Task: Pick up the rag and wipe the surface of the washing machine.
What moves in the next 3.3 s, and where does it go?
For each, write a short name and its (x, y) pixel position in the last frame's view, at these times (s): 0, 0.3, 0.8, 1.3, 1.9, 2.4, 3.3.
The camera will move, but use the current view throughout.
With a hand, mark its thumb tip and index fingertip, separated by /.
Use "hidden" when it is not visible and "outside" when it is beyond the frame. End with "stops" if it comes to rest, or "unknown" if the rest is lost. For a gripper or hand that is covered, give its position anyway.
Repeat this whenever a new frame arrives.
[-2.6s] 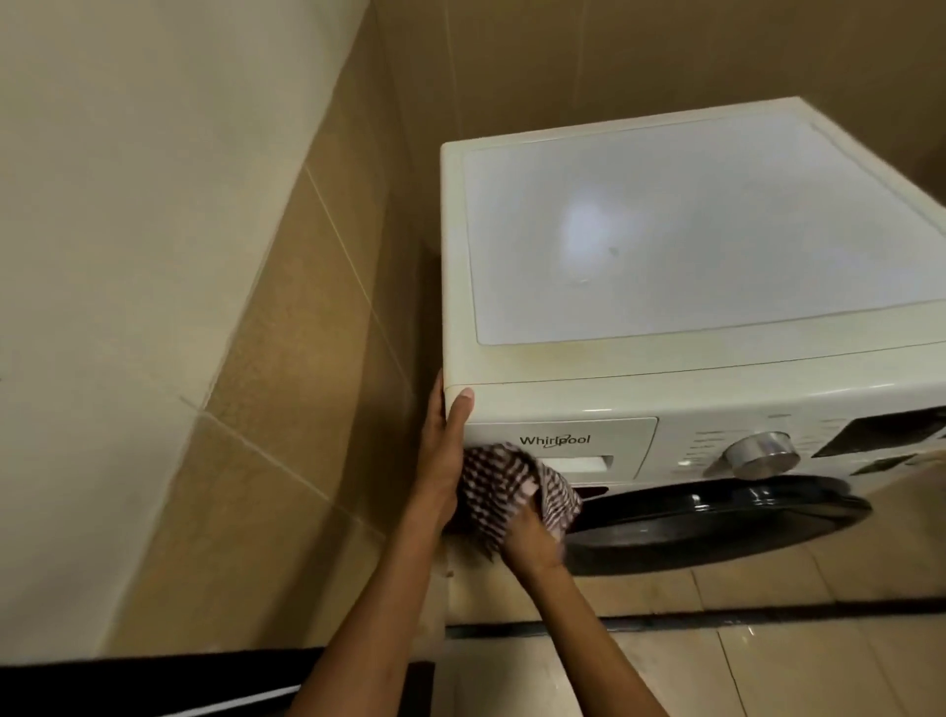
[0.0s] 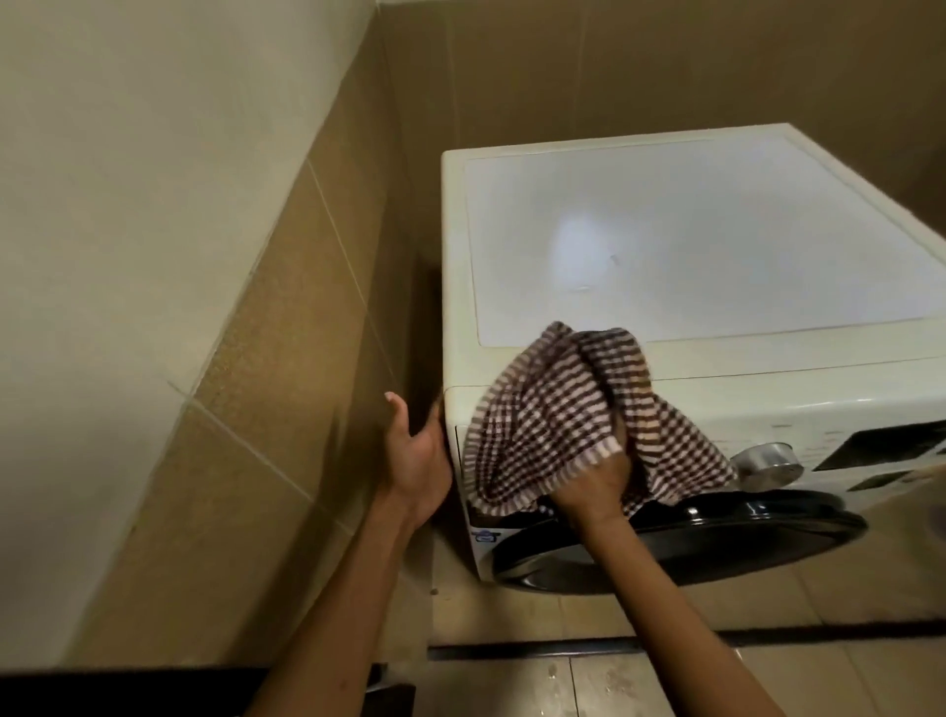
brown and white checkered rag: (579, 421) (510, 487) (581, 469) (668, 446) (648, 395) (793, 392) (811, 396)
left hand: (389, 391)/(459, 390) (386, 408)/(453, 411) (449, 412)/(494, 409) (437, 377)/(487, 375) (647, 423)/(643, 409) (736, 387)/(715, 330) (748, 402)/(732, 350)
right hand: (560, 472)/(572, 437) (534, 522)/(559, 479) unknown

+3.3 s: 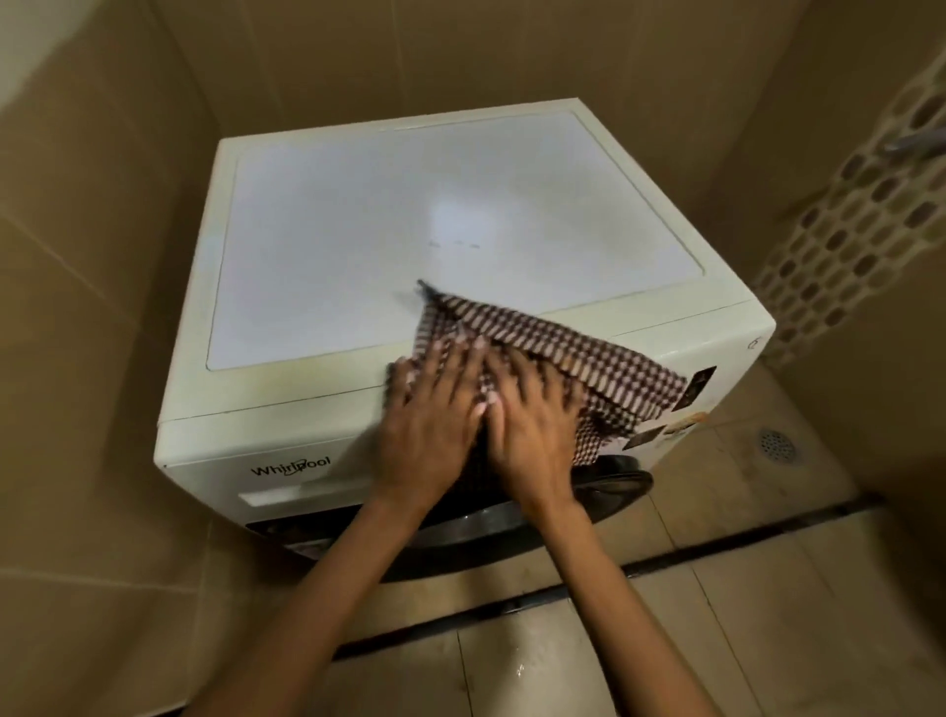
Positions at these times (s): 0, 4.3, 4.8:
brown and white checkered rag: (532, 381) (501, 340) (431, 311)
left hand: (474, 396)/(465, 344) (359, 320)/(350, 323) (369, 288)/(365, 278)
right hand: (491, 393)/(495, 347) (416, 347)/(429, 351) (382, 294)/(391, 285)

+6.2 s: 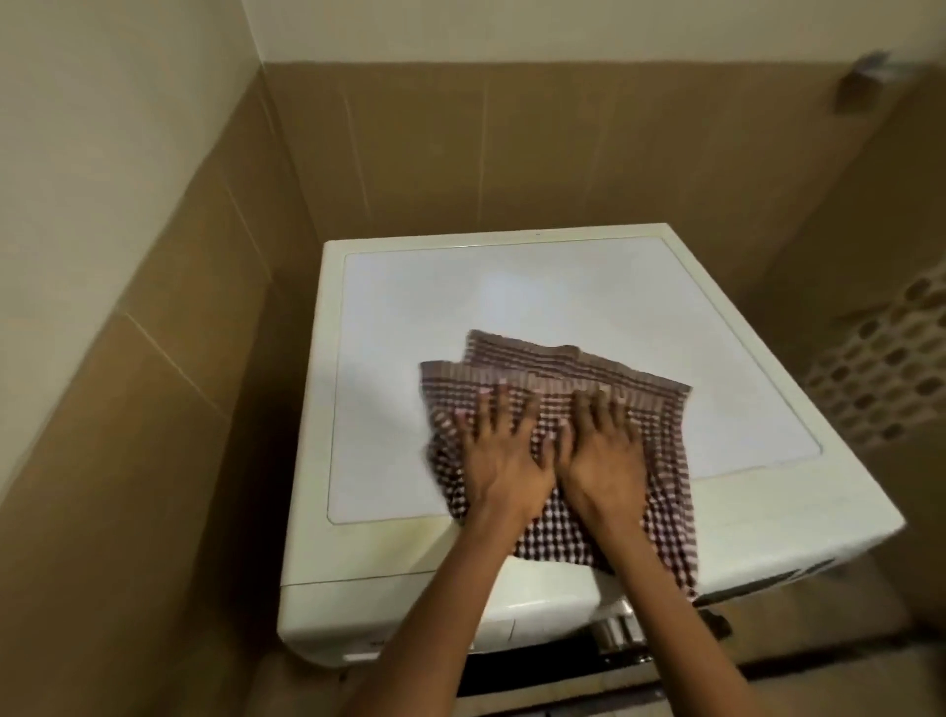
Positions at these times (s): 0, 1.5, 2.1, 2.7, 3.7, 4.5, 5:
brown and white checkered rag: (562, 451) (598, 407) (769, 438) (539, 360) (420, 349) (493, 334) (475, 279)
left hand: (554, 428)/(532, 385) (611, 392)/(565, 360) (794, 419)/(751, 377) (534, 343)/(498, 317) (355, 340)/(341, 324) (378, 331)/(349, 317) (432, 278)/(425, 257)
right hand: (566, 424)/(580, 388) (607, 383)/(584, 356) (800, 417)/(769, 379) (541, 333)/(518, 316) (353, 379)/(334, 344) (430, 330)/(431, 304) (423, 279)/(420, 255)

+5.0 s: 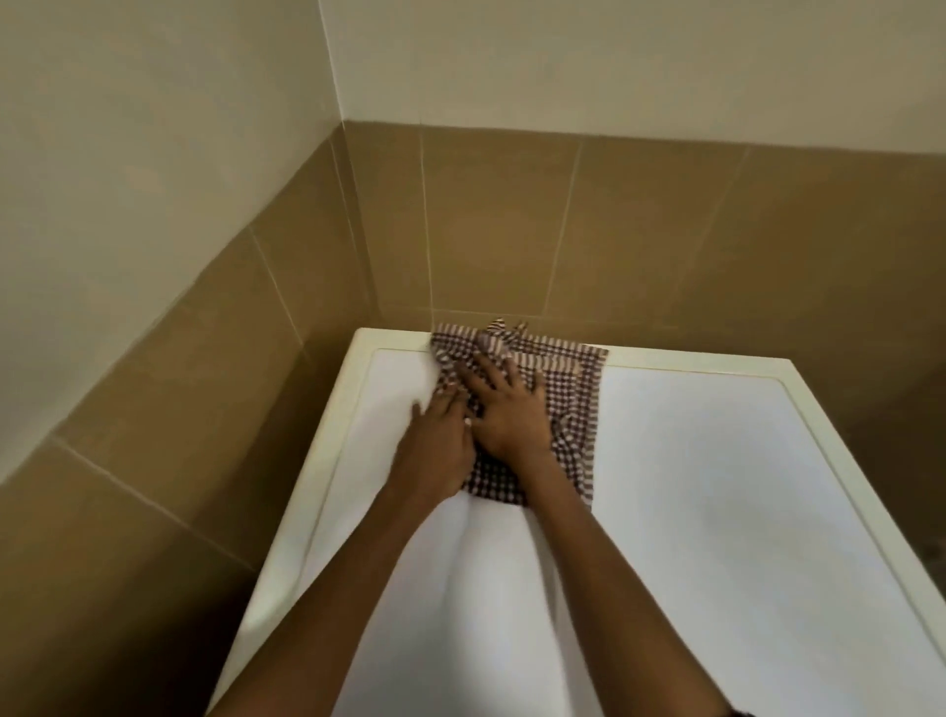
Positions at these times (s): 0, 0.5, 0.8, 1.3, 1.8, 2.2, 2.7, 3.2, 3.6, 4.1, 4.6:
brown and white checkered rag: (520, 411) (681, 483) (548, 489) (801, 512) (583, 560) (830, 635) (661, 533) (623, 436) (691, 422) (484, 396) (737, 416)
left hand: (465, 409)/(463, 375) (626, 520)/(616, 494) (500, 455)/(492, 422) (796, 488)/(785, 443) (556, 545)/(511, 499) (818, 632)/(747, 599) (639, 502)/(595, 453) (609, 407)/(559, 376) (683, 391)/(657, 350) (480, 367)/(428, 342) (734, 380)/(702, 343)
right hand: (456, 402)/(460, 363) (665, 474)/(653, 424) (523, 481)/(501, 441) (818, 501)/(818, 453) (591, 554)/(556, 499) (843, 623)/(792, 556) (653, 517)/(631, 474) (651, 413)/(608, 383) (689, 388)/(695, 354) (495, 370)/(480, 343) (738, 382)/(736, 350)

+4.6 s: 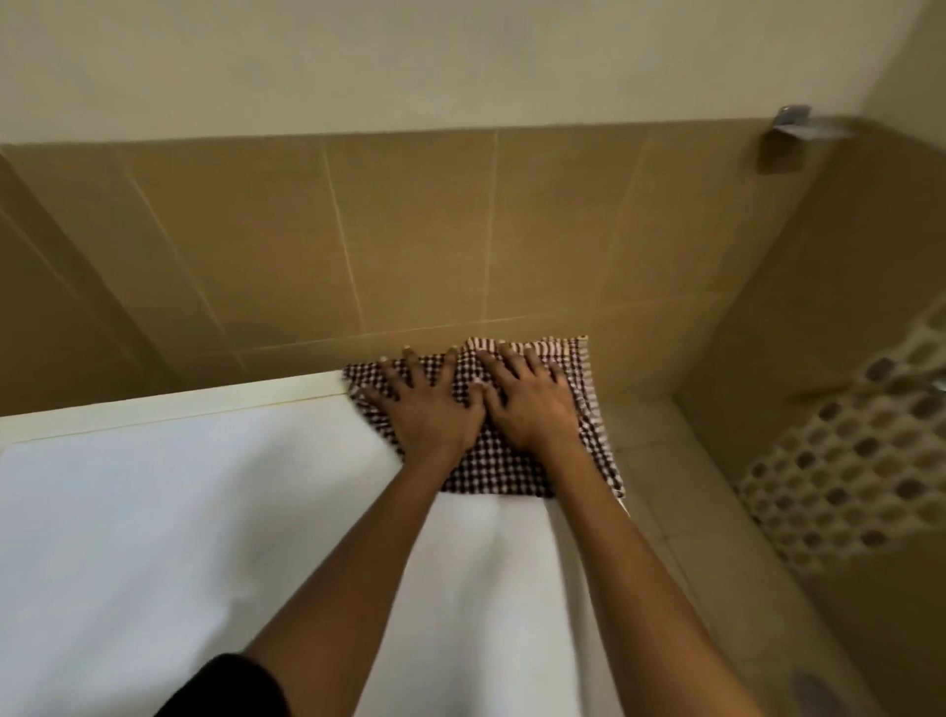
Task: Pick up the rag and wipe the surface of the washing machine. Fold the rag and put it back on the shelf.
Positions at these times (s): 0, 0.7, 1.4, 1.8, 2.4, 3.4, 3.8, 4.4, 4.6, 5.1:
brown and white checkered rag: (491, 417) (588, 571) outside hidden hidden hidden hidden hidden hidden hidden
left hand: (477, 380)/(446, 345) (627, 558)/(609, 495) outside unknown
right hand: (481, 381)/(482, 345) (629, 556)/(621, 505) outside unknown

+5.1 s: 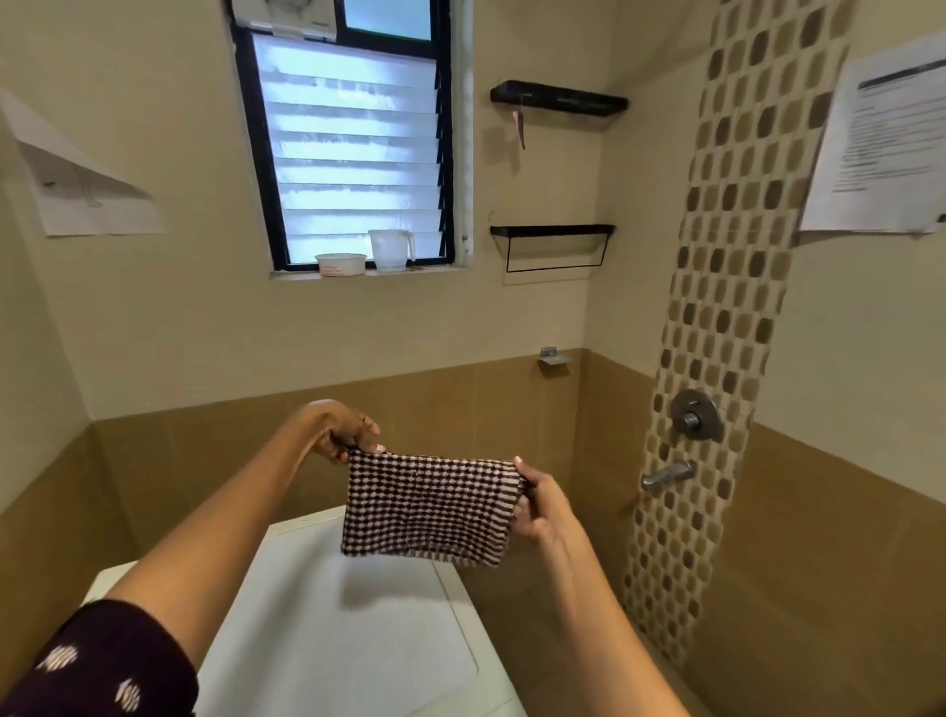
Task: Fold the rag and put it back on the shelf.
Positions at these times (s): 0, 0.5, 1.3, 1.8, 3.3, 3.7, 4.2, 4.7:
brown and white checkered rag: (432, 507) (431, 481) (456, 434) (444, 422) (461, 388) (434, 399) (461, 408) (460, 378)
left hand: (372, 456)/(375, 443) (363, 424)/(365, 409) (370, 390)/(373, 391) (367, 357)/(367, 352) (459, 344)/(452, 322) (413, 349)/(417, 329) (488, 412)/(493, 377) (414, 376)/(427, 374)
right hand: (503, 465)/(509, 480) (494, 467)/(503, 465) (524, 391)/(537, 391) (532, 372)/(567, 357) (454, 306)/(453, 294) (464, 320)/(466, 362) (460, 363)/(458, 372) (497, 350)/(482, 351)

